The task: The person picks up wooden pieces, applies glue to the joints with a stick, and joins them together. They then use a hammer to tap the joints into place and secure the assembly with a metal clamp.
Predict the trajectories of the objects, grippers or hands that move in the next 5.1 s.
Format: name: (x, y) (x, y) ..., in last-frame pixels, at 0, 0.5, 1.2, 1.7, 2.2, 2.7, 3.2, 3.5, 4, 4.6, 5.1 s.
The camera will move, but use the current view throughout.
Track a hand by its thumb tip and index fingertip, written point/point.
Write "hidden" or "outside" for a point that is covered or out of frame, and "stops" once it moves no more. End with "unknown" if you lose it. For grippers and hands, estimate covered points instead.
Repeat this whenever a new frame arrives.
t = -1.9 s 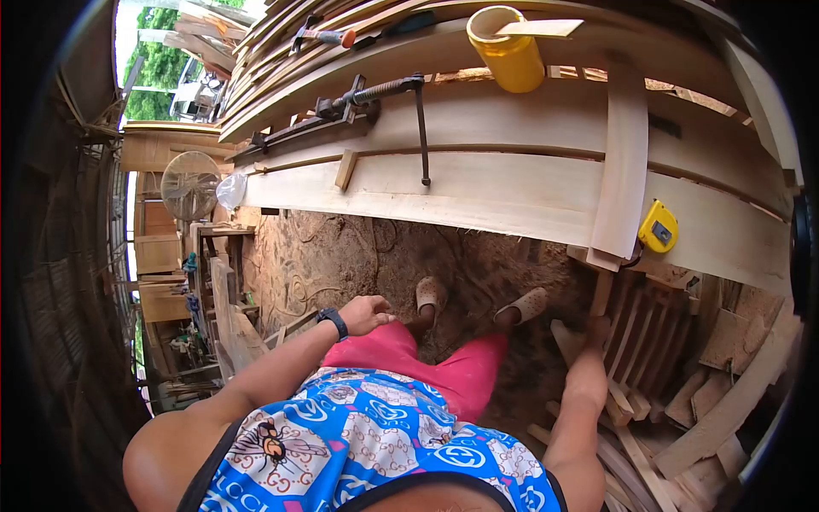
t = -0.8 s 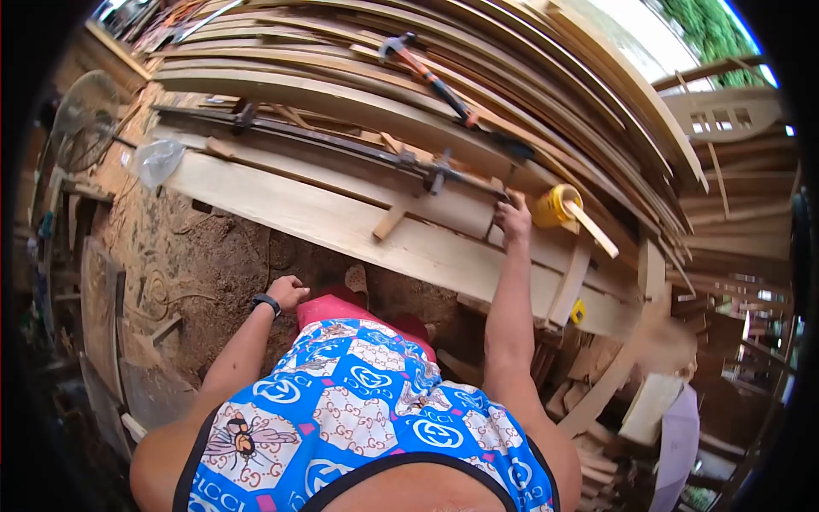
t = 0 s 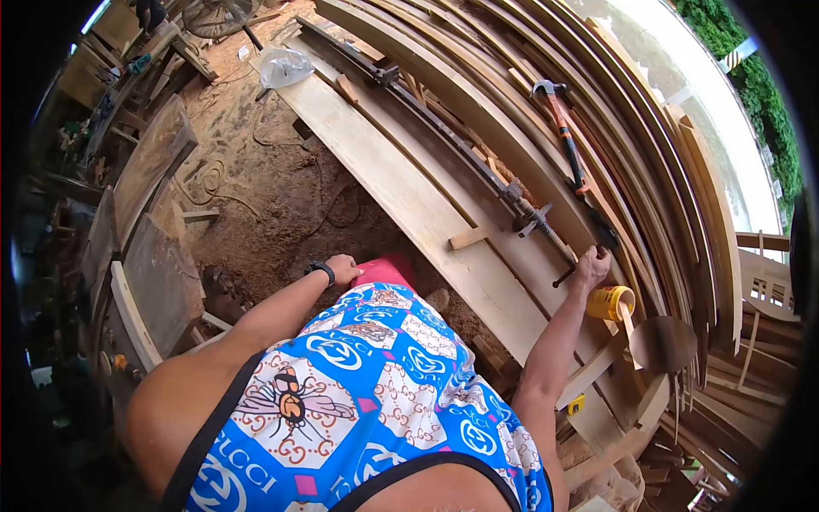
long wooden piece with mortise slots: hidden hidden (123, 340) (125, 348) (138, 342) (192, 264) (370, 114) (414, 129) (413, 171) (415, 185) (417, 187)
long wooden piece with mortise slots: hidden hidden (132, 333) (132, 337) (148, 327) (147, 268) (400, 125) (481, 152) (548, 280) (502, 296) (486, 271)
long metal bar clamp: (454, 141) (464, 154) (480, 146) stops
left hand: (363, 270)/(354, 268) (357, 281)/(351, 284) (268, 236)/(261, 230) (147, 351)/(123, 366) (167, 337)/(144, 360) (175, 297)/(160, 280) (355, 173)/(349, 137) (404, 131)/(417, 138) (390, 178)/(409, 155) (401, 168)/(425, 168) (418, 186)/(427, 168)
right hand: (597, 244)/(598, 244) (581, 276)/(589, 268) (516, 302)/(525, 288) (487, 227)/(490, 213) (358, 210)/(352, 197) (287, 229)/(273, 212) (364, 143)/(377, 135) (452, 159)/(473, 154) (511, 298)/(532, 289) (473, 323)/(498, 307) (468, 297)/(494, 274)

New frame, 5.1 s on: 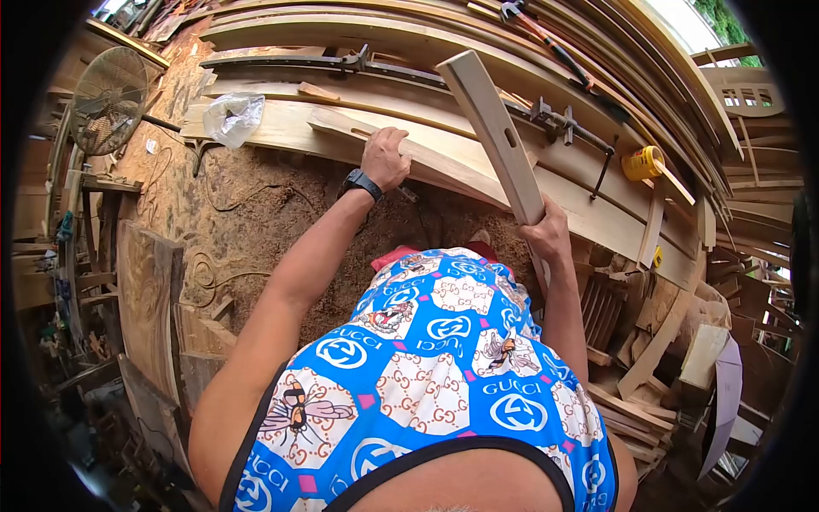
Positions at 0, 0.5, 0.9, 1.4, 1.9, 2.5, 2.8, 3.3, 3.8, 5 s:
long wooden piece with mortise slots: (409, 152) (408, 152) (359, 119) (363, 95) (369, 108) (461, 199) (468, 218) (463, 225) (453, 229) (410, 157)
long wooden piece with mortise slots: (522, 192) (498, 178) (591, 147) (571, 137) (555, 216) (494, 247) (491, 248) (494, 247) (494, 247) (468, 196)
small wooden block: (520, 166) (520, 166) (520, 166) (520, 166) (520, 166) (520, 166) (520, 166) (520, 166) (520, 166) (618, 224)
left hand: (407, 151)/(404, 130) (410, 135)/(395, 148) (361, 125)/(358, 119) (364, 97)/(363, 89) (381, 96)/(375, 85) (477, 201)/(467, 187) (477, 221)/(476, 205) (476, 226)/(470, 221) (467, 264)/(469, 219) (405, 191)/(445, 144)
right hand: (520, 224)/(529, 190) (495, 215)/(503, 176) (562, 155)/(576, 139) (551, 141)/(556, 119) (564, 220)/(549, 194) (493, 248)/(472, 238) (496, 267)/(489, 240) (570, 252)/(562, 201) (557, 257)/(547, 193) (601, 220)/(609, 218)

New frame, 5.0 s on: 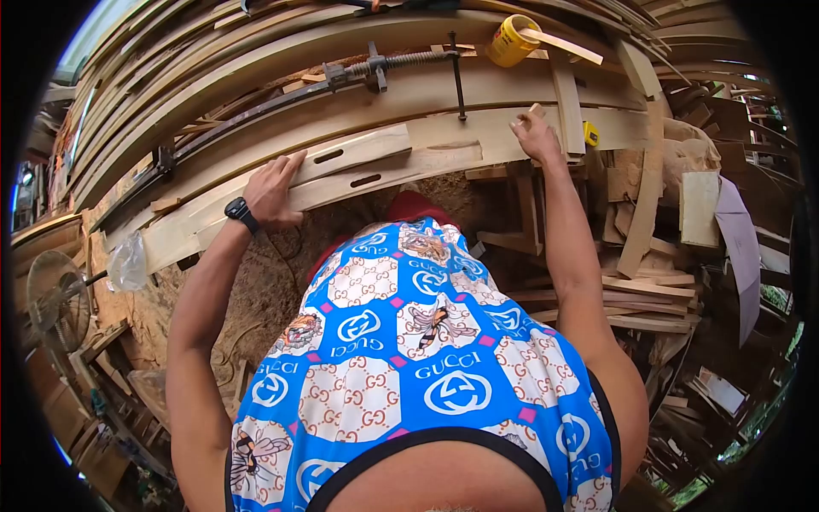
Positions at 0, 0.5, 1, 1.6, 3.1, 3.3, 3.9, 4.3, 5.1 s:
long wooden piece with mortise slots: (292, 173) (268, 193) (270, 178) stops
long wooden piece with mortise slots: (339, 186) (286, 212) (272, 219) (268, 211) (308, 184) stops
short wooden rail with tenons: (568, 105) (568, 105) (568, 105) (568, 105) (576, 95) (579, 106) (656, 85) (410, 7) (264, 118)
flat wooden glue stick: (563, 45) (563, 45) (563, 45) (563, 45) (563, 45) (563, 45) (563, 45) (561, 48) (549, 28)
small wooden block: (531, 115) (514, 130) stops
left hand: (296, 210)/(304, 147) (279, 221)/(243, 175) (201, 247)/(179, 244) (199, 242)/(194, 232) (257, 196)/(242, 190) (285, 166)/(274, 157) (568, 138)/(551, 77) (357, 76)/(342, 50) (250, 131)/(237, 111)
right hand: (511, 121)/(520, 114) (429, 164)/(428, 124) (411, 171)/(398, 144) (410, 172)/(398, 144) (557, 106)/(576, 93) (561, 108)/(580, 97) (581, 145)/(598, 105) (561, 36)/(553, 40) (553, 17)/(549, 25)

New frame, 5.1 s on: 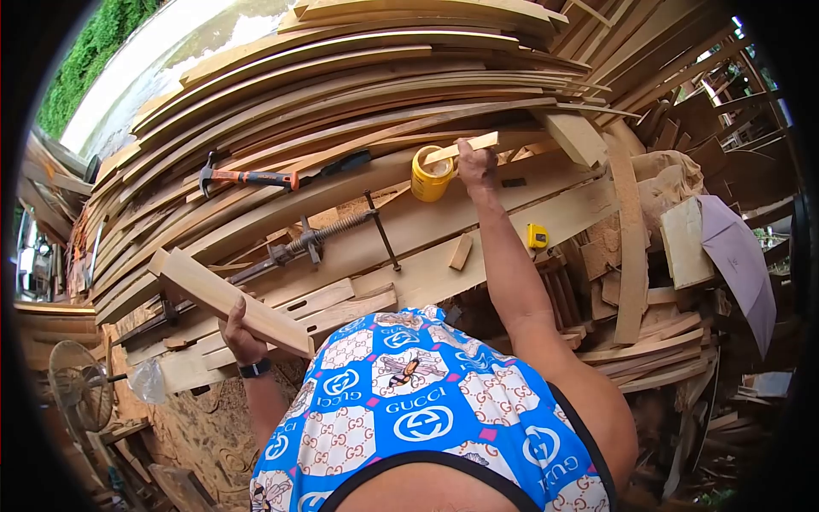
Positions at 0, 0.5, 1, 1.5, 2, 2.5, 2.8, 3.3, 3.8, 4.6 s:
short wooden rail with tenons: (234, 303) (241, 289) (236, 283) (229, 272) (241, 277) (242, 272) (249, 269) (251, 271) (246, 282) (247, 280)
flat wooden glue stick: (461, 148) (461, 151) (492, 172) (354, 182) (290, 218) (304, 233) (322, 217) (319, 226) (321, 226) (331, 226)
left hand: (237, 297)/(228, 278) (246, 284)/(238, 266) (246, 281)/(241, 263) (224, 283)/(258, 256) (242, 287)/(272, 269) (254, 283)/(260, 254) (260, 285)/(262, 255) (262, 288)/(262, 258) (248, 297)/(268, 275) (250, 300)/(271, 283)
right hand: (460, 137)/(461, 145) (460, 139)/(455, 146) (511, 175)/(509, 168) (375, 243)/(342, 211) (348, 242)/(304, 218) (374, 238)/(323, 229) (358, 232)/(335, 206) (359, 234)/(331, 214) (368, 240)/(339, 219) (378, 217)/(347, 217)

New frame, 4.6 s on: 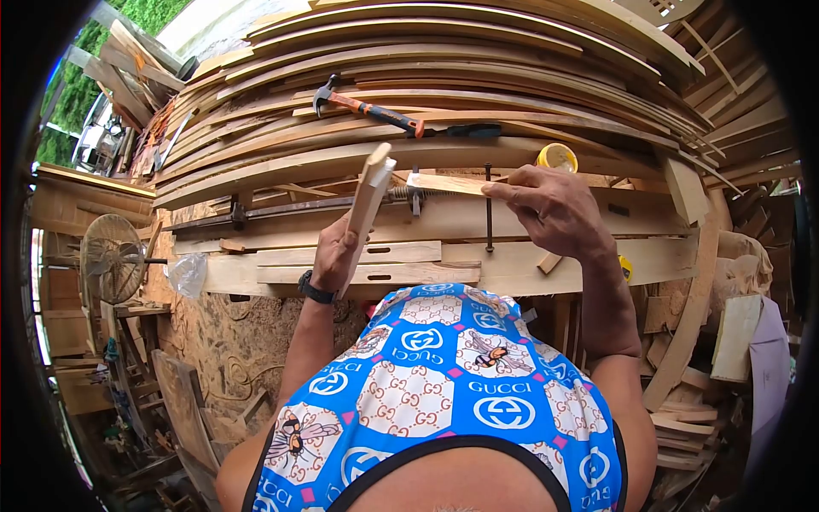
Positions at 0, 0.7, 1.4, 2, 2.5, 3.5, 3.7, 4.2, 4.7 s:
short wooden rail with tenons: (363, 211) (364, 210) (353, 228) (377, 288) (378, 295) (380, 294) (379, 293) (375, 289) (252, 178)
flat wooden glue stick: (467, 187) (456, 185) (476, 168) (475, 215) (477, 229) (475, 221) (475, 226) (497, 248) (500, 179)
left hand: (350, 231)/(372, 221) (352, 229)/(373, 217) (322, 219)/(368, 224) (369, 270)/(371, 278) (378, 274)/(381, 282) (378, 276)/(371, 290) (376, 277)/(370, 292) (367, 274)/(373, 282) (215, 195)/(230, 167)
right hand: (518, 197)/(490, 185) (493, 204)/(477, 174) (515, 206)/(505, 177) (517, 200)/(487, 199) (507, 211)/(481, 217) (511, 218)/(477, 203) (509, 224)/(478, 207) (538, 243)/(505, 231) (514, 199)/(504, 171)

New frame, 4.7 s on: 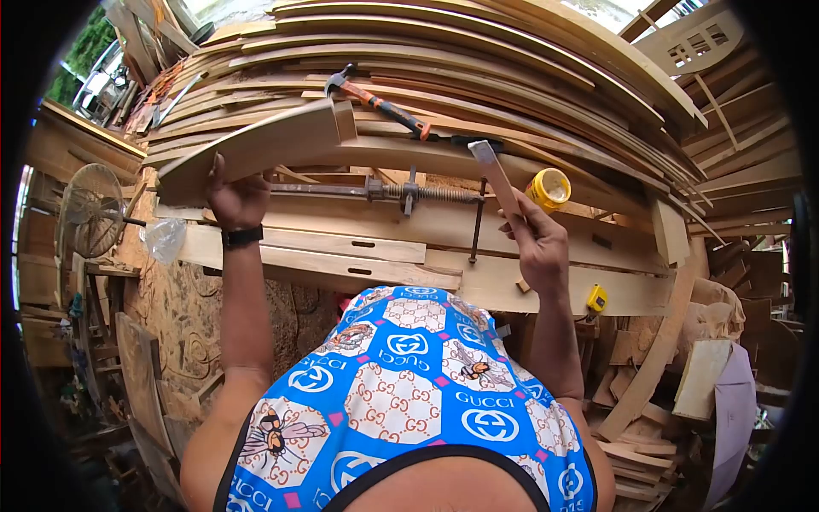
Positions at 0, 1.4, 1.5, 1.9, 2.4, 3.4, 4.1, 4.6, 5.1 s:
short wooden rail with tenons: (256, 147) (321, 178) (313, 178) (312, 182) (309, 185) (305, 182) (290, 183) (291, 184) (295, 195)
flat wooden glue stick: (503, 192) (428, 207) (432, 199) (448, 228) (448, 235) (434, 218) (436, 217) (445, 225) (446, 224)
left hand: (215, 156)/(237, 132) (309, 203)/(297, 166) (299, 203)/(288, 166) (292, 208)/(285, 174) (293, 208)/(275, 178) (277, 211)/(276, 173) (263, 207)/(261, 176) (264, 207)/(266, 173) (264, 171)/(275, 153)
right hand: (513, 213)/(508, 185) (417, 228)/(425, 181) (443, 237)/(434, 192) (456, 231)/(443, 195) (455, 243)/(438, 204) (446, 250)/(438, 207) (452, 256)/(445, 216) (468, 265)/(454, 227) (478, 240)/(458, 216)

